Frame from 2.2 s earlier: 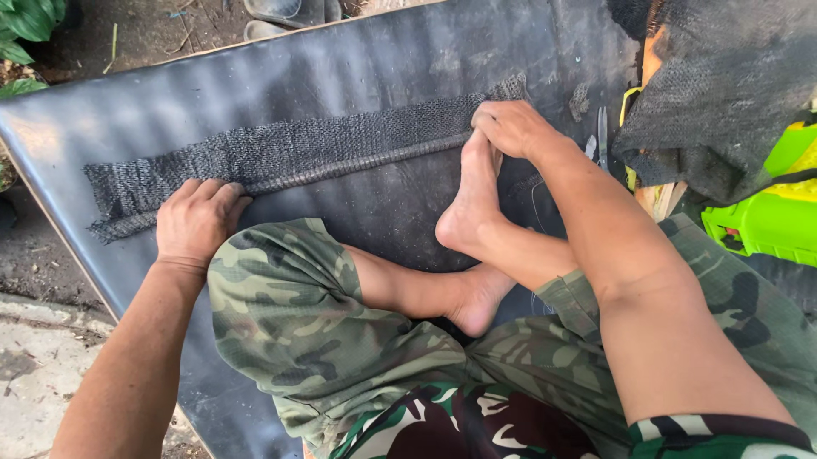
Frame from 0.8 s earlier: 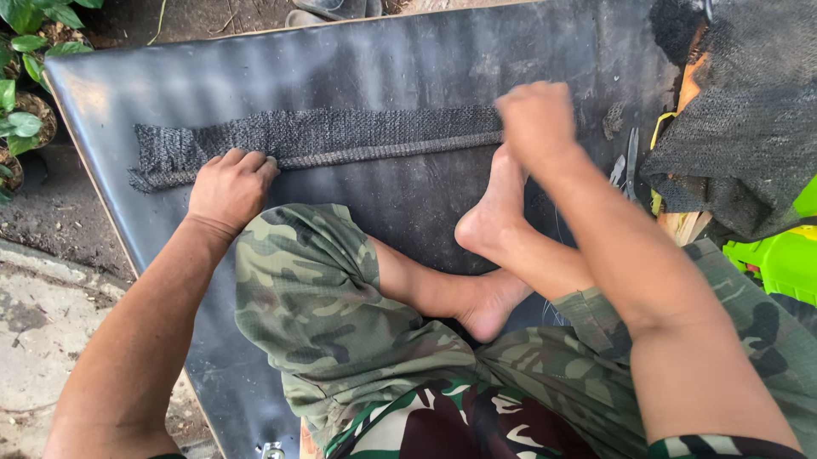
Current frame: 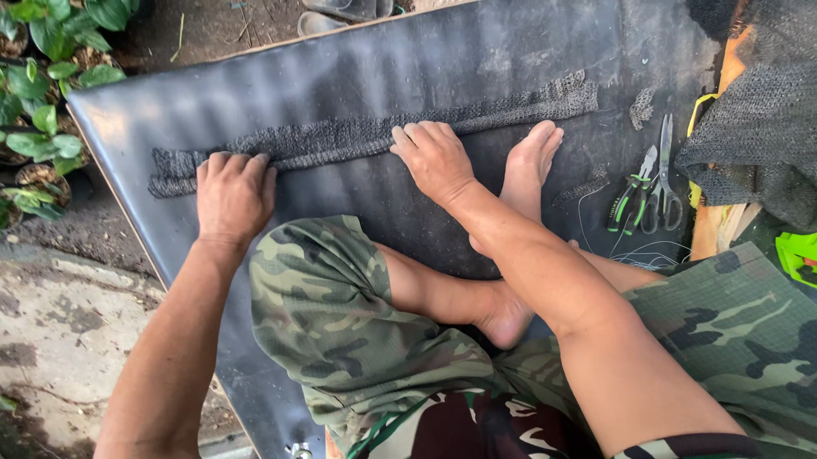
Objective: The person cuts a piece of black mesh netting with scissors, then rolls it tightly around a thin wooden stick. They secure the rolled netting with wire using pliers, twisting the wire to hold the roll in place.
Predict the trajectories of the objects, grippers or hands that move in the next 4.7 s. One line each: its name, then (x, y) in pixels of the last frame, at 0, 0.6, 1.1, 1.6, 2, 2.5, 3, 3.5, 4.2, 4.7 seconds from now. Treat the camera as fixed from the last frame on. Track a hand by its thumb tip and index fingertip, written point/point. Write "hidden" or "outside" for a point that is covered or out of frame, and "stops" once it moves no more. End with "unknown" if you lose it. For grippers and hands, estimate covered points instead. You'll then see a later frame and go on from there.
black mesh netting strip rolled around a wooden stick: (370, 138) (379, 141) (379, 145) (367, 155) (391, 166) (457, 197) (486, 215) (469, 228) (454, 247) (469, 273)
left hand: (272, 170)/(268, 153) (363, 166)/(360, 160) (381, 159)/(361, 146) (389, 170)/(356, 165) (412, 187)/(381, 221) (445, 249)/(422, 224) (437, 244)/(425, 258) (436, 245)/(420, 261) (443, 283)/(416, 272) (443, 267)/(429, 310)
right hand: (396, 152)/(396, 130) (393, 155)/(394, 137) (387, 137)/(407, 146) (365, 134)/(407, 146) (504, 93)/(468, 104) (497, 108)/(483, 197) (546, 128)/(513, 203) (517, 133)/(495, 207) (508, 138)/(496, 210) (541, 146)/(519, 223)

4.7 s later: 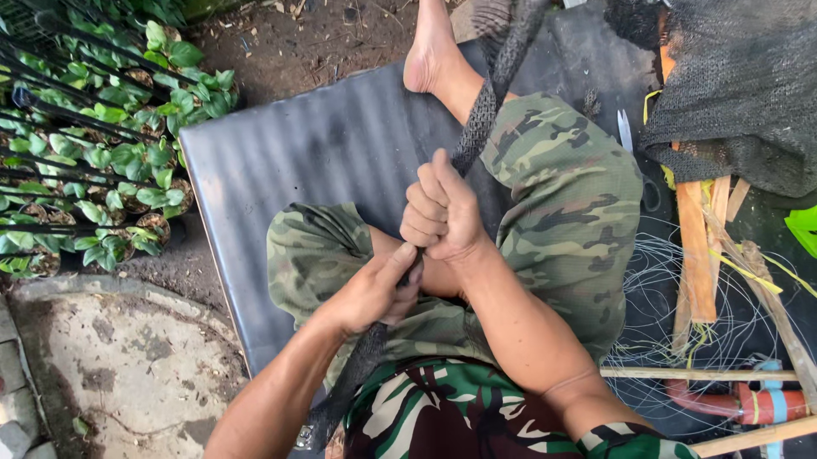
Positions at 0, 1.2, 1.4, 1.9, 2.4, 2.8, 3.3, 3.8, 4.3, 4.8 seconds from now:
black mesh netting strip rolled around a wooden stick: (424, 240) (404, 235) (401, 240) (402, 242) (388, 246) (376, 248) (372, 248) (363, 247) (361, 261) (327, 252)
left hand: (413, 245)/(410, 281) (399, 258)/(392, 260) (402, 262)/(388, 261) (390, 249)/(408, 261) (387, 260)/(386, 255) (373, 256)/(378, 256) (372, 255)/(378, 265) (354, 268)/(367, 271) (346, 278)/(355, 280) (326, 263)/(337, 268)
right hand: (438, 143)/(443, 195) (414, 173)/(423, 220) (401, 182)/(413, 232) (405, 188)/(404, 218) (386, 231)/(381, 230) (376, 245)/(390, 253) (373, 248)/(380, 247) (369, 256)/(380, 260) (374, 275)/(385, 267) (557, 196)/(564, 191)

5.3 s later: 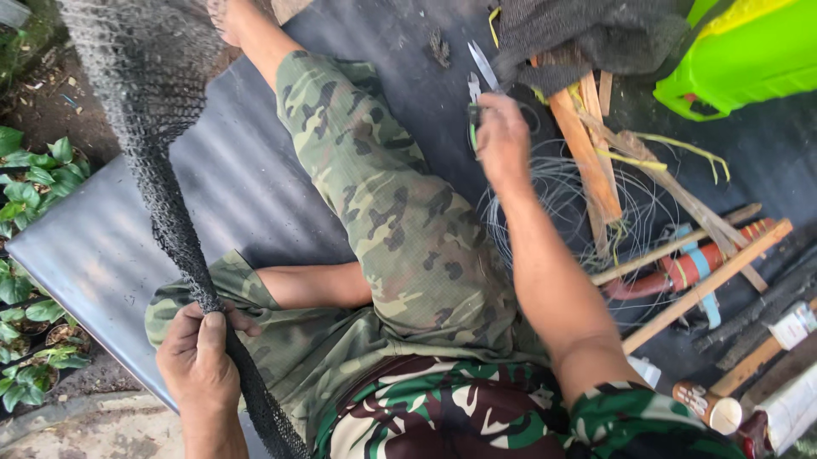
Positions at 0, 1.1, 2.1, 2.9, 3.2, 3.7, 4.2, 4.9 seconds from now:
black mesh netting strip rolled around a wooden stick: (208, 303) (377, 205) (371, 213) (379, 207) (383, 206) (380, 207) stops
green and black pliers: (475, 112) (475, 112) (475, 112) (475, 112) (475, 112) (475, 112) (475, 112) (508, 109)
loose coil of thin silver wire: (572, 217) (563, 221) (538, 225) (547, 224) (548, 227) (553, 214) (555, 214) (536, 233)
left hand: (214, 309)/(227, 307) (374, 209)/(385, 219) (378, 216)/(362, 209) (380, 210)/(383, 213) (381, 209)/(383, 215) (382, 215)/(386, 217) (380, 218)/(381, 222) (379, 208)/(380, 216)
right hand: (487, 114)/(475, 105) (407, 190)/(404, 179) (383, 206)/(405, 197) (392, 214)/(398, 216) (394, 217)/(400, 219) (394, 216)/(396, 218) (446, 130)/(448, 129) (514, 131)/(499, 126)

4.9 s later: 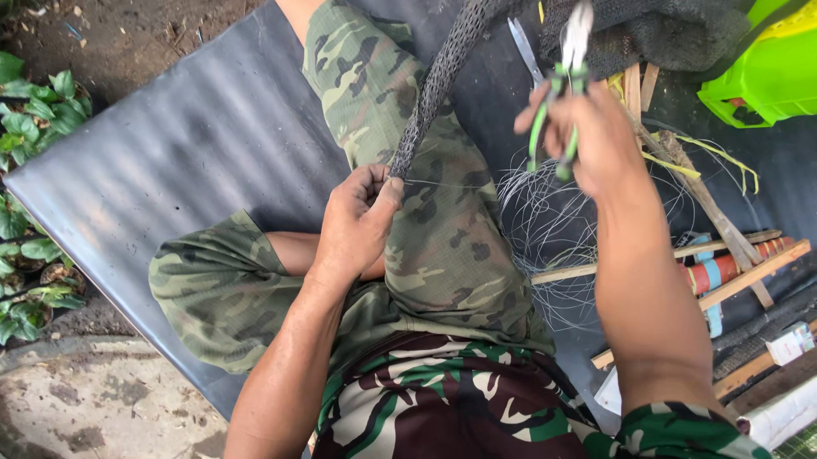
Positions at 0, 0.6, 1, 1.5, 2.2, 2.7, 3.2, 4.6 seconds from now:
black mesh netting strip rolled around a wooden stick: (397, 176) (399, 171) (396, 167) (402, 175) (399, 174) (398, 175) (402, 179) (325, 211)
green and black pliers: (566, 89) (585, 223) (802, 365) (432, 243) (429, 229) (430, 231) (429, 239) (362, 212)
loose coil of thin silver wire: (568, 229) (585, 215) (583, 213) (584, 217) (583, 211) (581, 210) (573, 201) (573, 201)
left hand: (399, 183)/(399, 190) (400, 176)/(400, 181) (398, 173)/(400, 183) (405, 182)/(394, 179) (402, 181)/(391, 178) (399, 184)/(390, 182) (399, 188)/(393, 181) (298, 205)/(331, 200)
right hand: (557, 112)/(539, 103) (584, 252)/(570, 222) (685, 296)/(666, 247) (431, 258)/(411, 234) (418, 239)/(403, 231) (419, 240)/(404, 234) (408, 245)/(405, 257) (353, 217)/(350, 209)

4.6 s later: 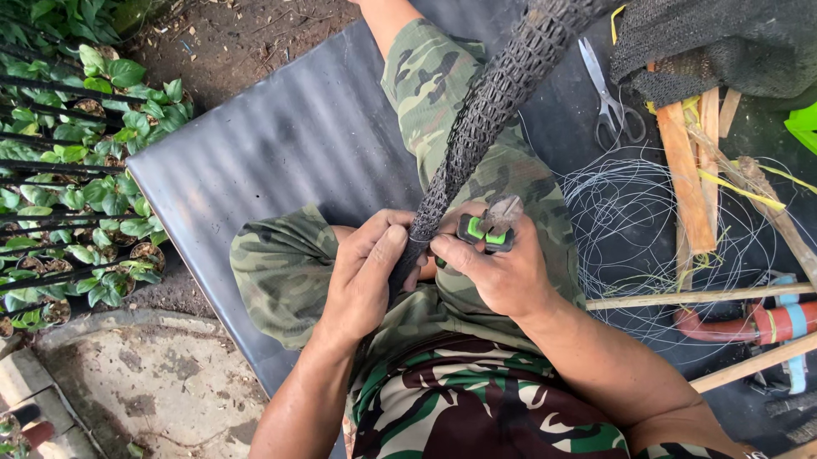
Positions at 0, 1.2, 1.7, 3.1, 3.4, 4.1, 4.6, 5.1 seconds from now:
black mesh netting strip rolled around a wooden stick: (419, 237) (390, 233) (392, 233) (414, 269) (413, 262) (415, 254) (414, 244) (414, 240)
green and black pliers: (485, 232) (434, 281) (435, 277) (481, 289) (479, 274) (477, 275) (475, 276) (476, 257)
left hand: (398, 229)/(424, 228) (395, 239)/(390, 224) (396, 240)/(391, 225) (411, 280)/(425, 272) (413, 269)/(425, 266) (416, 257)/(424, 256) (408, 250)/(419, 253) (407, 246)/(419, 249)
right hand: (441, 245)/(439, 238) (419, 297)/(419, 283) (420, 290)/(408, 277) (486, 328)/(468, 276) (487, 297)/(477, 263) (480, 304)/(495, 280) (479, 295)/(508, 272) (517, 266)/(509, 255)

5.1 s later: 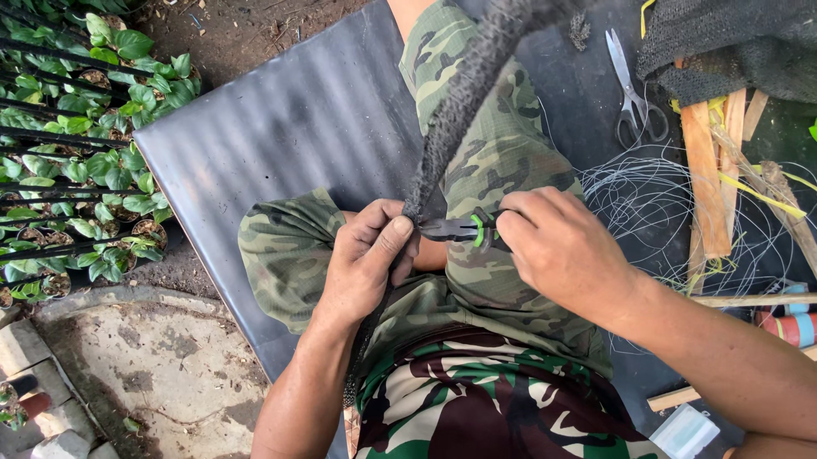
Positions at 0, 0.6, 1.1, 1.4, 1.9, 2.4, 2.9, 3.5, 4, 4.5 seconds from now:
black mesh netting strip rolled around a wooden stick: (411, 214) (403, 209) (408, 208) (401, 205) (392, 210) (399, 204) (399, 203) (400, 198) stops
green and black pliers: (475, 231) (474, 238) (470, 232) (462, 229) (462, 244) (460, 237) (460, 238) (459, 240) (458, 235) (461, 232)
left hand: (403, 220)/(416, 224) (400, 214)/(410, 216) (400, 214)/(411, 216) (391, 210)/(404, 219) (385, 209)/(400, 218) (395, 208)/(404, 225) (395, 208)/(406, 225) (398, 202)/(409, 225) stops
right hand: (516, 239)/(509, 228) (492, 277)/(504, 223) (479, 250)/(496, 233) (480, 246)/(491, 229) (463, 268)/(458, 249) (462, 260)/(467, 243) (462, 258)/(473, 239) (459, 260)/(456, 245) (459, 256)/(468, 240) (465, 260)/(482, 222)

